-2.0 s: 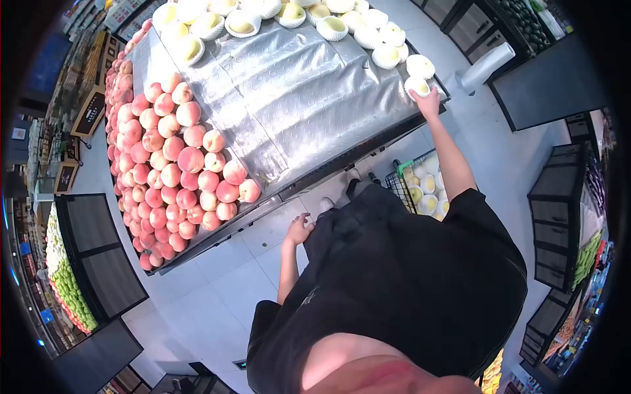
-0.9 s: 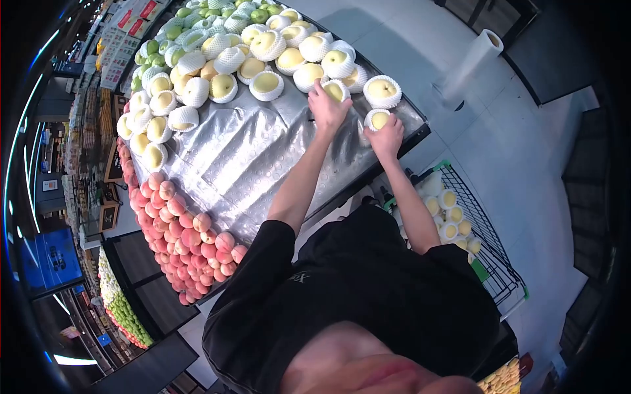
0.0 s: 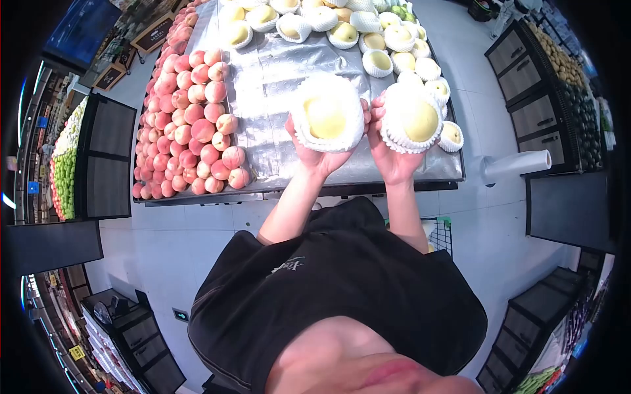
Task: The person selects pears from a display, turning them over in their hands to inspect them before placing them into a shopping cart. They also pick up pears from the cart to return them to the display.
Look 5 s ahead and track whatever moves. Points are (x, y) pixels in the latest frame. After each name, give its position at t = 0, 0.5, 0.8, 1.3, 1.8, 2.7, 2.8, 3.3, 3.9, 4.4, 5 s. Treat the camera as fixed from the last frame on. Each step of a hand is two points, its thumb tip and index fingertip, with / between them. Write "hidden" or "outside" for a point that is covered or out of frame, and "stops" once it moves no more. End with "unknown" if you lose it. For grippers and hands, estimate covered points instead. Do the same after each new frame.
yellow pear in white foam net: (411, 118) (347, 148) (303, 147) (271, 163) (377, 141) (232, 303) (262, 278) (344, 286) (259, 264) (270, 264) (368, 304)
yellow pear in white foam net: (327, 114) (282, 154) (243, 153) (223, 171) (285, 153) (375, 232) (370, 235) (301, 235) (233, 225) (240, 227) (333, 257)
left hand: (277, 110)/(347, 87) (268, 195)/(247, 120) (239, 181)/(196, 141) (217, 199)/(172, 172) (281, 172)/(288, 169) (377, 259)/(380, 257) (371, 261)/(374, 261) (276, 258)/(282, 254) (211, 264)/(181, 235) (181, 234)/(211, 242) (301, 272)/(341, 280)
right hand: (444, 130)/(393, 92) (316, 184)/(345, 122) (283, 180)/(286, 123) (264, 198)/(230, 151) (357, 168)/(379, 125) (241, 341)/(218, 308) (261, 318)/(252, 282) (312, 315)/(336, 281) (235, 283)/(240, 275) (253, 303)/(238, 253) (379, 334)/(364, 305)

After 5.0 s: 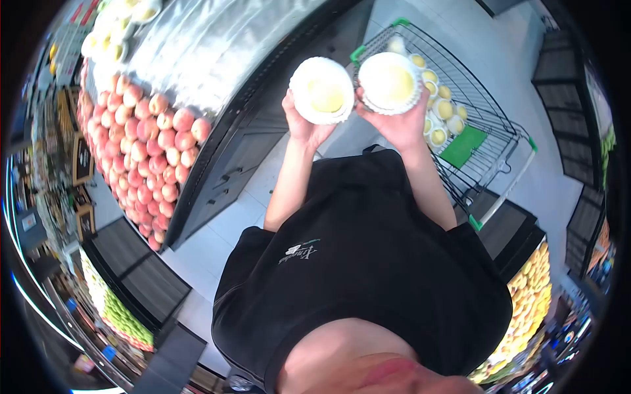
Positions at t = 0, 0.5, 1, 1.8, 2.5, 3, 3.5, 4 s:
yellow pear in white foam net: (388, 83) (440, 128) (453, 114) (380, 82) (389, 80) (389, 83) (389, 83) hidden
yellow pear in white foam net: (321, 91) (372, 121) (380, 67) (383, 59) (372, 75) stops
left hand: (278, 89)/(329, 71) (400, 97)/(405, 102) (400, 66)/(398, 49) (385, 37)/(389, 29) (317, 126)/(318, 127) (328, 126)/(329, 113) (310, 181)/(306, 184) (292, 181)/(292, 175)
right hand: (424, 81)/(374, 67) (463, 126)/(450, 118) (474, 108)/(460, 102) (378, 79)/(388, 67) (389, 84)/(385, 69) (417, 128)/(421, 122) (420, 134)/(424, 128) (407, 114)/(413, 112)

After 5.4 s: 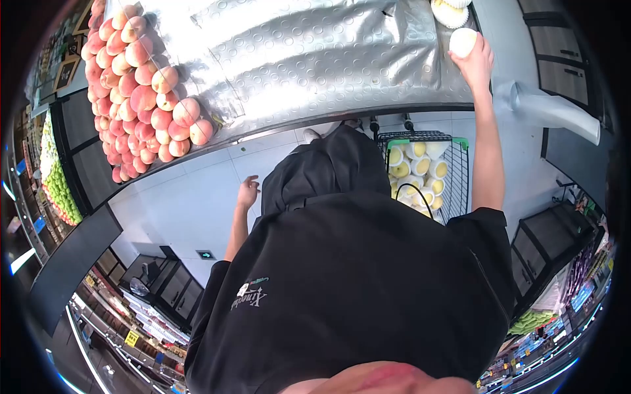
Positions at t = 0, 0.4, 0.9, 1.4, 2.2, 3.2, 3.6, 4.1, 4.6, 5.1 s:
blemished yellow pear in white foam net: (463, 43) (464, 42) (467, 45) (467, 46) (450, 36) (301, 256) (339, 221) (304, 206) (203, 114) (208, 129)
yellow pear in white foam net: outside outside outside outside (161, 122) (218, 230) (261, 229) (259, 221) (210, 197) (187, 186)
left hand: (254, 183)/(257, 177) (317, 48)/(317, 36) outside outside (115, 172)/(148, 80) (173, 242)/(219, 219) (239, 234)/(266, 226) (230, 223)/(254, 214) (186, 205)/(209, 182) (162, 198)/(188, 166)
right hand: (453, 51)/(477, 32) (455, 53)/(479, 31) (457, 56)/(483, 35) (455, 59)/(483, 37) (457, 33)/(459, 16) (335, 285)/(286, 233) (365, 233)/(336, 208) (331, 213)/(292, 196) (216, 122)/(186, 100) (230, 129)/(188, 116)

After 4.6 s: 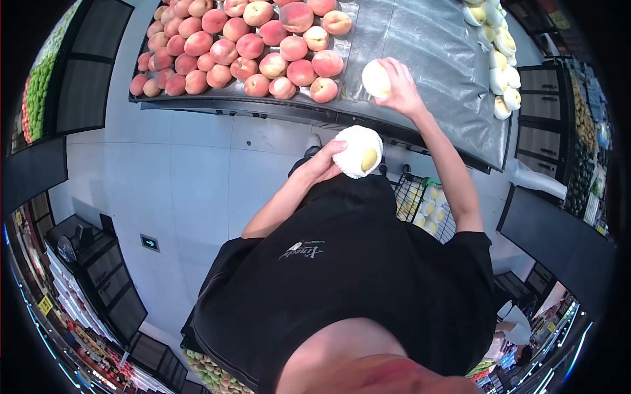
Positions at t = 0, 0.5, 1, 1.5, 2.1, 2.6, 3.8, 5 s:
blemished yellow pear in white foam net: (378, 79) (361, 93) stops
yellow pear in white foam net: (357, 151) (336, 127) (342, 115) (397, 102) (412, 126) (435, 118) (472, 70) (418, 132)
yellow-green pear in white foam net: (511, 97) (511, 97) (511, 97) (511, 97) (511, 95) (530, 115) (512, 116) (465, 177)
left hand: (344, 142)/(365, 136) (321, 117)/(346, 108) (331, 111)/(342, 97) (409, 94)/(409, 78) (430, 125)/(421, 105) (449, 112)/(451, 104) (472, 98)/(506, 45) (430, 115)/(448, 132)
right hand: (381, 92)/(382, 59) (381, 106)/(360, 70) (386, 106)/(375, 71) (503, 105)/(514, 105) (507, 99)/(512, 94) (541, 126)/(530, 111) (493, 129)/(536, 114) (475, 192)/(467, 163)

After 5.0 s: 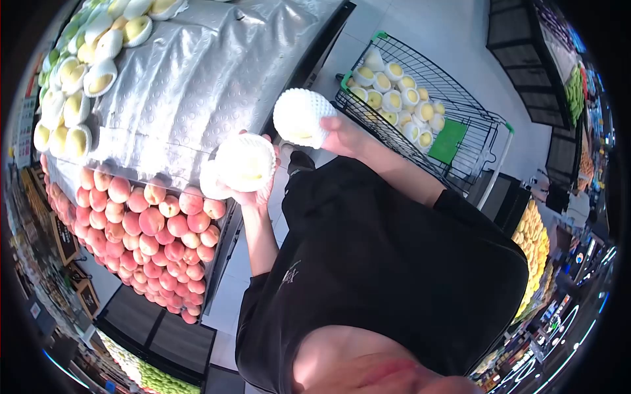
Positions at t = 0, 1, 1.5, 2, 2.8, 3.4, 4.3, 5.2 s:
yellow pear in white foam net: (246, 163) (399, 83) (400, 82) (386, 83) hidden hidden hidden hidden
yellow-green pear in white foam net: (305, 118) (420, 111) (420, 113) (397, 103) hidden hidden hidden hidden
yellow pear in white foam net: hidden hidden hidden outside outside outside outside (182, 18)
yellow pear in white foam net: outside outside outside outside outside outside outside (121, 143)
left hand: (216, 179)/(244, 133) (405, 92)/(408, 73) (403, 88)/(397, 72) (312, 152)/(310, 150) (286, 214)/(289, 214) (265, 126)/(256, 112) outside (110, 208)/(104, 112)
right hand: (322, 121)/(289, 104) (411, 114)/(424, 105) (414, 118)/(425, 109) (401, 117)/(406, 111) (258, 64)/(255, 57) outside outside outside/(121, 63)

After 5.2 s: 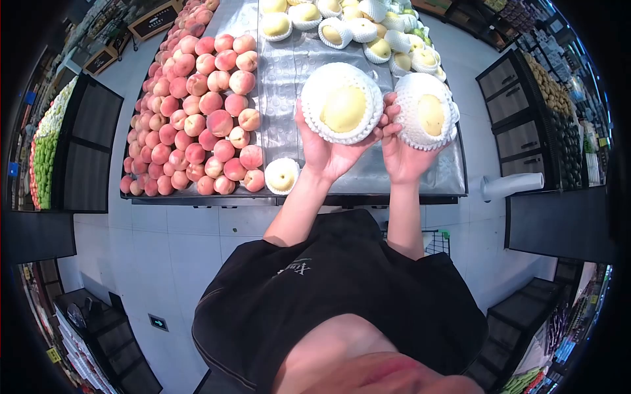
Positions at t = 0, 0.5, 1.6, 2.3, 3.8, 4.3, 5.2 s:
yellow pear in white foam net: (422, 111) (405, 109) (390, 105) (380, 103) (469, 255) (401, 304) (384, 267)
yellow pear in white foam net: (341, 103) (303, 107) (296, 106) (290, 107) (468, 233) (411, 273) (405, 259)
left hand: (285, 102)/(369, 88) (248, 112)/(331, 90) (316, 139)/(261, 82) (314, 136)/(243, 88) (465, 257)/(483, 215) (415, 283)/(418, 267) (399, 259)/(416, 262)
right hand: (460, 139)/(400, 91) (452, 144)/(364, 93) (360, 142)/(416, 80) (346, 137)/(401, 79) (473, 273)/(493, 256) (414, 310)/(410, 306) (386, 276)/(393, 265)

